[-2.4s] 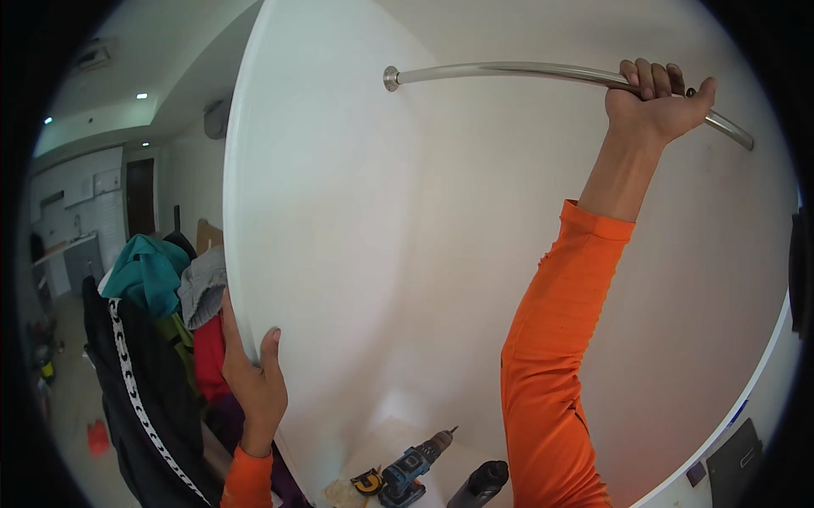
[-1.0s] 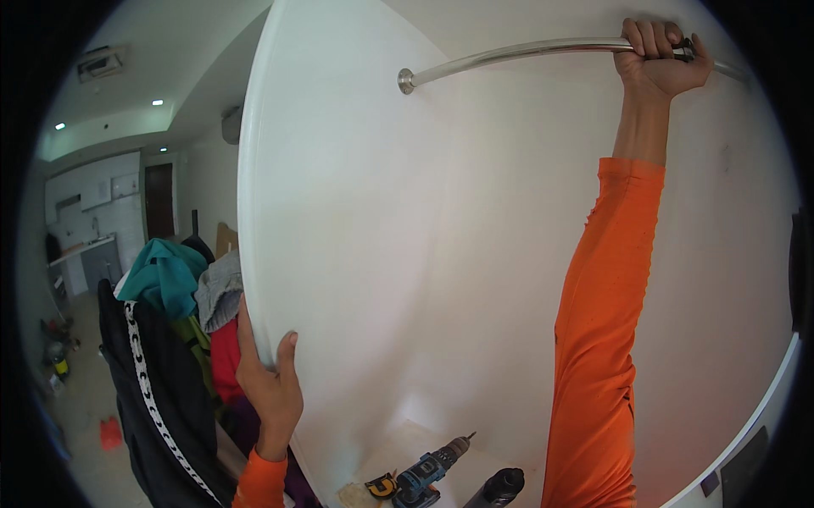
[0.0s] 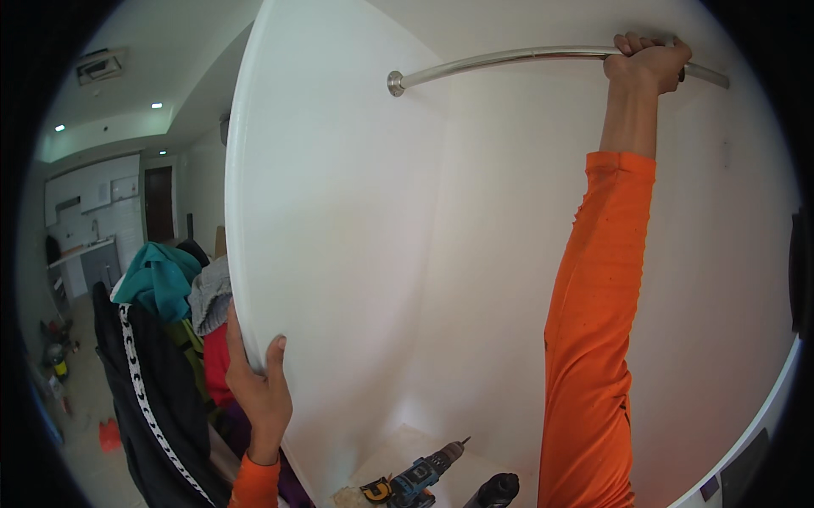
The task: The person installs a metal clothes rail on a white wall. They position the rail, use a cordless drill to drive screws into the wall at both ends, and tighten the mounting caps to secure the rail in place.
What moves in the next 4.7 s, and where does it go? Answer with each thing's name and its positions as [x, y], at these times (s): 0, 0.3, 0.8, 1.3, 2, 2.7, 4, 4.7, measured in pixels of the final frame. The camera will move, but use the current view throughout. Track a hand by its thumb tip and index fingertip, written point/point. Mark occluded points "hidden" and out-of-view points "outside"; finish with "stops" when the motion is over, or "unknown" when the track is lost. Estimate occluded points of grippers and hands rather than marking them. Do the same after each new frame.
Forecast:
chrome clothes rail: [566, 52] [567, 54] [571, 55] [567, 57] [568, 54] [557, 55] [470, 440] [383, 470]
round chrome rail flange: [680, 70] [681, 73] [677, 74] [671, 64] [663, 51] [628, 62] hidden [364, 488]
left hand: [275, 340]/[235, 302] [274, 340]/[237, 302] [269, 339]/[236, 303] [280, 340]/[243, 304] [278, 343]/[241, 309] [278, 340]/[242, 305] [280, 347]/[247, 312] outside
right hand: [672, 41]/[657, 46] [673, 45]/[657, 51] [671, 47]/[654, 56] [652, 43]/[641, 63] [659, 39]/[650, 64] [609, 21]/[607, 54] [535, 342]/[540, 379] [353, 494]/[344, 496]

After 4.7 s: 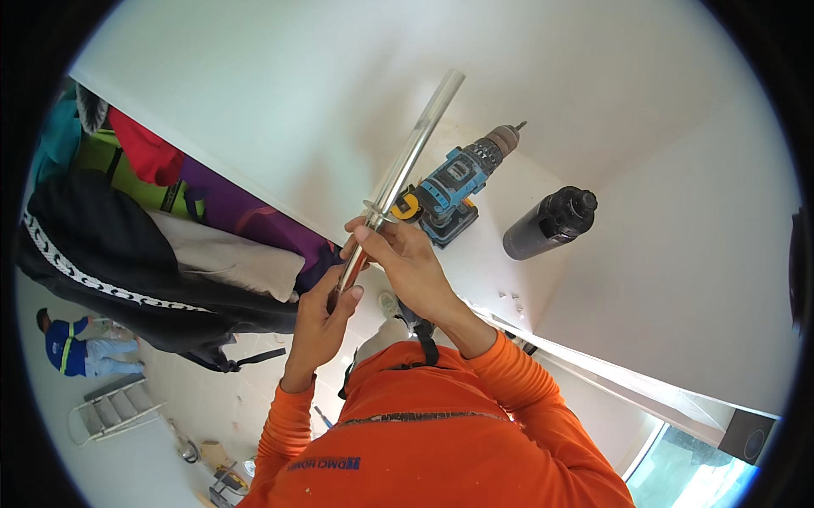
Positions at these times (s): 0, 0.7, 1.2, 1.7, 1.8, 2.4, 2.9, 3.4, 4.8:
chrome clothes rail: [397, 178] [393, 172] [398, 168] [389, 148] [373, 185] stops
round chrome rail flange: [379, 212] [391, 184] [394, 182] hidden hidden hidden hidden hidden hidden
left hand: [360, 289]/[360, 273] [380, 214]/[375, 202] [381, 219]/[379, 200] [394, 204]/[380, 175] [373, 151]/[359, 113] unknown
right hand: [362, 227]/[355, 231] [444, 236]/[470, 213] [442, 179]/[462, 171] outside unknown

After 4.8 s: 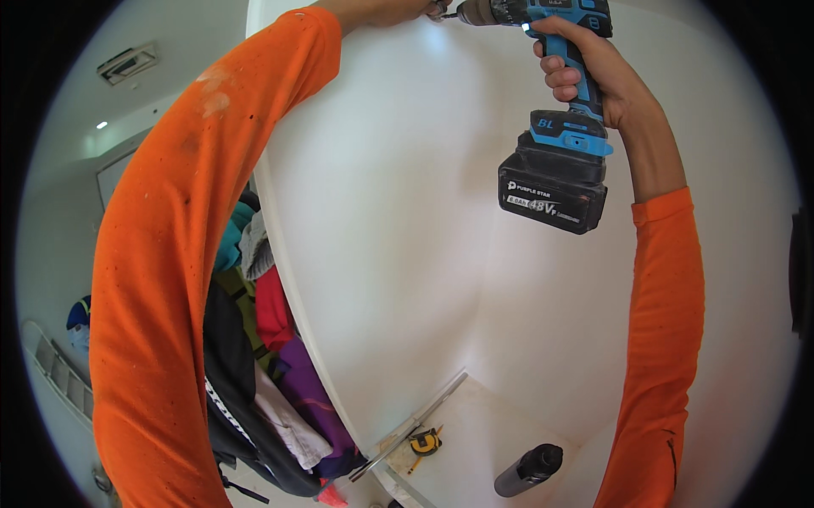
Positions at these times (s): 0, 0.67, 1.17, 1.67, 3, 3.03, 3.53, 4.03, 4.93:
blue cordless drill: [568, 83] [568, 87] [581, 95] [578, 350] [502, 435] [498, 436] [497, 425] stops
round chrome rail flange: [436, 10] [437, 10] [450, 12] hidden hidden hidden hidden hidden [347, 487]
left hand: [429, 2]/[431, 2] [435, 6]/[434, 3] [448, 4]/outside unknown
right hand: [537, 27]/[540, 50] [540, 31]/[537, 53] [556, 39]/[547, 58] [574, 291]/[568, 303] [483, 430]/[491, 432] [481, 430]/[490, 431] [478, 433]/[484, 430] [475, 442]/[488, 436] [387, 475]/[389, 476]

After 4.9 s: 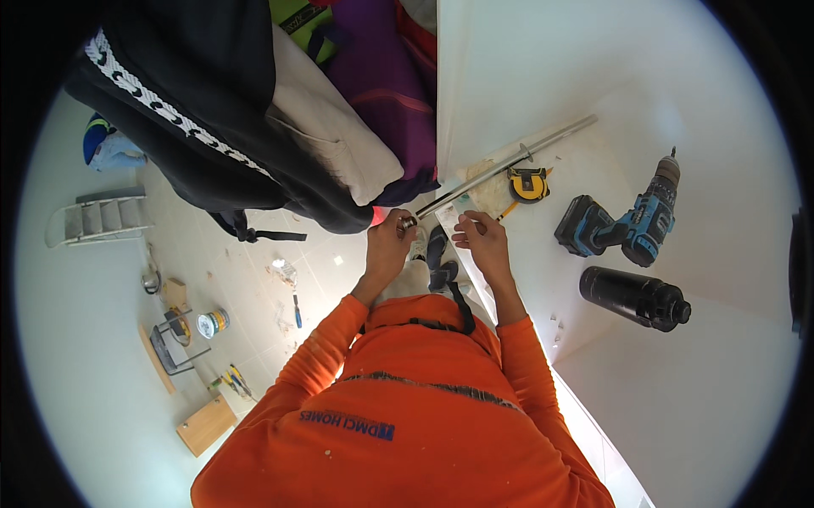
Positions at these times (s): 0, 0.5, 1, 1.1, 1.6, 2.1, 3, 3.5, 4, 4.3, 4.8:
chrome clothes rail: [505, 164] [501, 166] [501, 164] [500, 165] [501, 163] [501, 163] [508, 160] [533, 151] [614, 147] [723, 130] hidden
round chrome rail flange: [406, 222] [407, 220] [408, 218] [409, 220] [405, 221] [406, 222] [413, 215] [411, 209] [368, 192] [359, 81] hidden
round chrome rail flange: [527, 152] [526, 152] [525, 152] [526, 152] [526, 152] [527, 153] [525, 152] [543, 144] [603, 129] [718, 127] hidden
left hand: [414, 228]/[408, 218] [417, 226]/[412, 215] [420, 225]/[412, 212] [421, 226]/[413, 212] [420, 227]/[412, 210] [417, 227]/[410, 205] [423, 220]/[423, 206] [415, 208]/[422, 197] [341, 206]/[336, 162] [403, 282]/[298, 39] unknown
right hand: [462, 216]/[462, 215] [455, 195]/[446, 198] [447, 196]/[444, 200] [448, 196]/[445, 201] [449, 196]/[446, 199] [449, 196]/[445, 199] [443, 197]/[442, 194] [441, 192]/[442, 187] [423, 164]/[426, 149] [517, 56]/[497, 39] unknown

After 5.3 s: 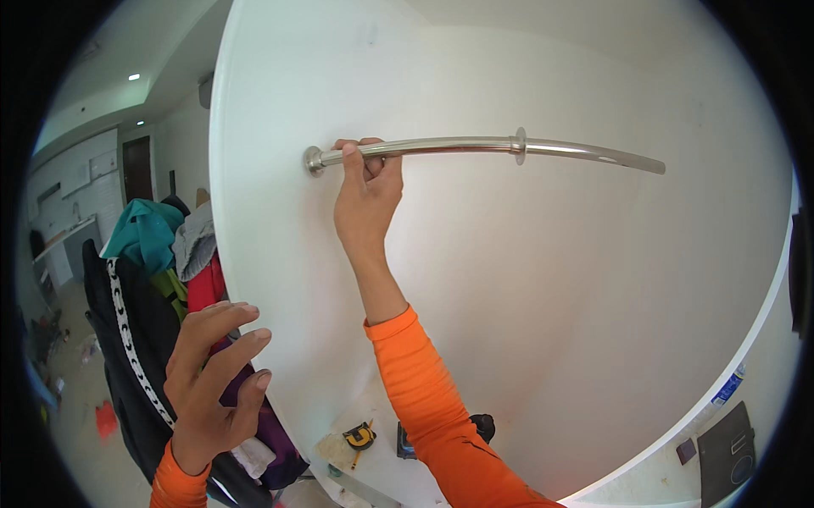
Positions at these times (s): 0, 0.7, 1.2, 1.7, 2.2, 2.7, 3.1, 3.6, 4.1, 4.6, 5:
chrome clothes rail: [496, 144] [514, 121] [551, 58] [549, 33] [543, 21] [527, 19] [480, 19] [434, 18] [439, 22] [519, 41] [557, 50]
round chrome rail flange: [313, 160] [354, 89] [384, 31] [378, 33] [378, 30] [377, 29] [370, 33] [372, 32] [376, 31] [372, 31] [365, 40]
round chrome rail flange: [520, 145] [547, 136] [569, 66] [561, 36] [558, 24] [551, 25] [553, 35] [553, 41] [552, 46] [551, 52] [538, 45]
left hand: [259, 372]/[261, 337] [257, 369]/[254, 336] [253, 353]/[254, 323] [221, 166]/[240, 132] [352, 21]/[365, 7] [374, 38]/[372, 24] [368, 33]/[367, 26] [372, 32]/[368, 24] [372, 39]/[369, 29] [371, 39]/[367, 31] [366, 39]/[361, 32]
right hand: [352, 143]/[361, 144] [390, 82]/[399, 86] [416, 25]/[422, 25] [410, 23]/[417, 22] [402, 20]/[413, 22] [398, 19]/[411, 21] [397, 20]/[406, 23] [400, 18]/[405, 22] [399, 22]/[404, 28] [394, 27]/[394, 30] [390, 28]/[390, 33]

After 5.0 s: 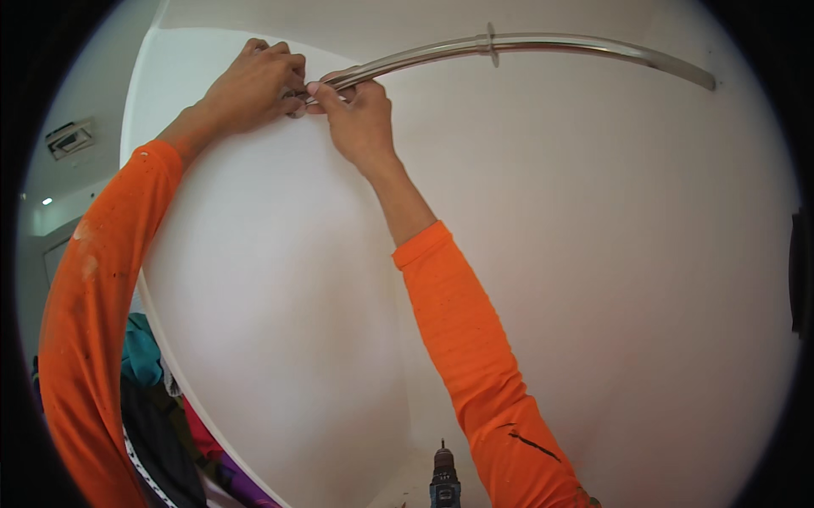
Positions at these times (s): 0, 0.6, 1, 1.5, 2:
chrome clothes rail: [515, 42] [513, 16] [487, 26] [409, 49] hidden
round chrome rail flange: [491, 44] [481, 24] [496, 26] [505, 44] hidden
left hand: [297, 103]/[292, 96] [308, 95]/[293, 99] [308, 92]/[290, 90] [308, 95]/[296, 92] [308, 88]/[286, 92]
right hand: [314, 83]/[320, 88] [317, 82]/[326, 94] [313, 81]/[322, 92] [320, 68]/[325, 83] [323, 74]/[339, 83]

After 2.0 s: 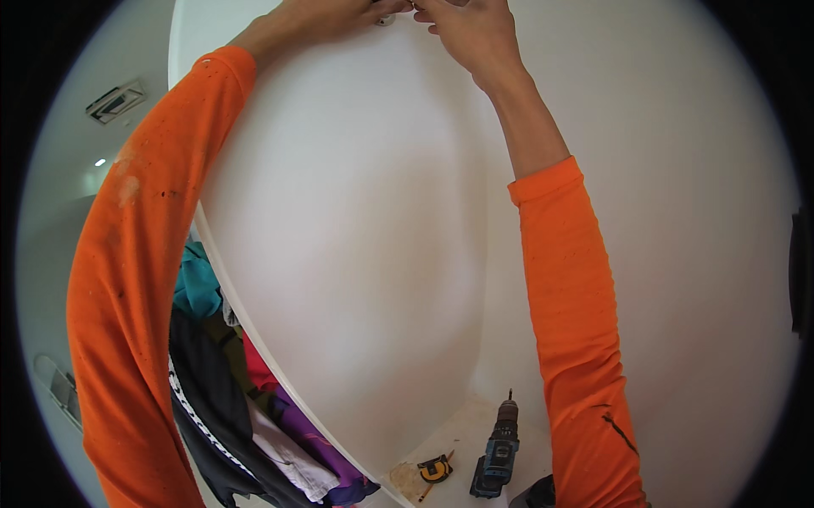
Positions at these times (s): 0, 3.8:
right hand: outside [450, 440]/[453, 437]

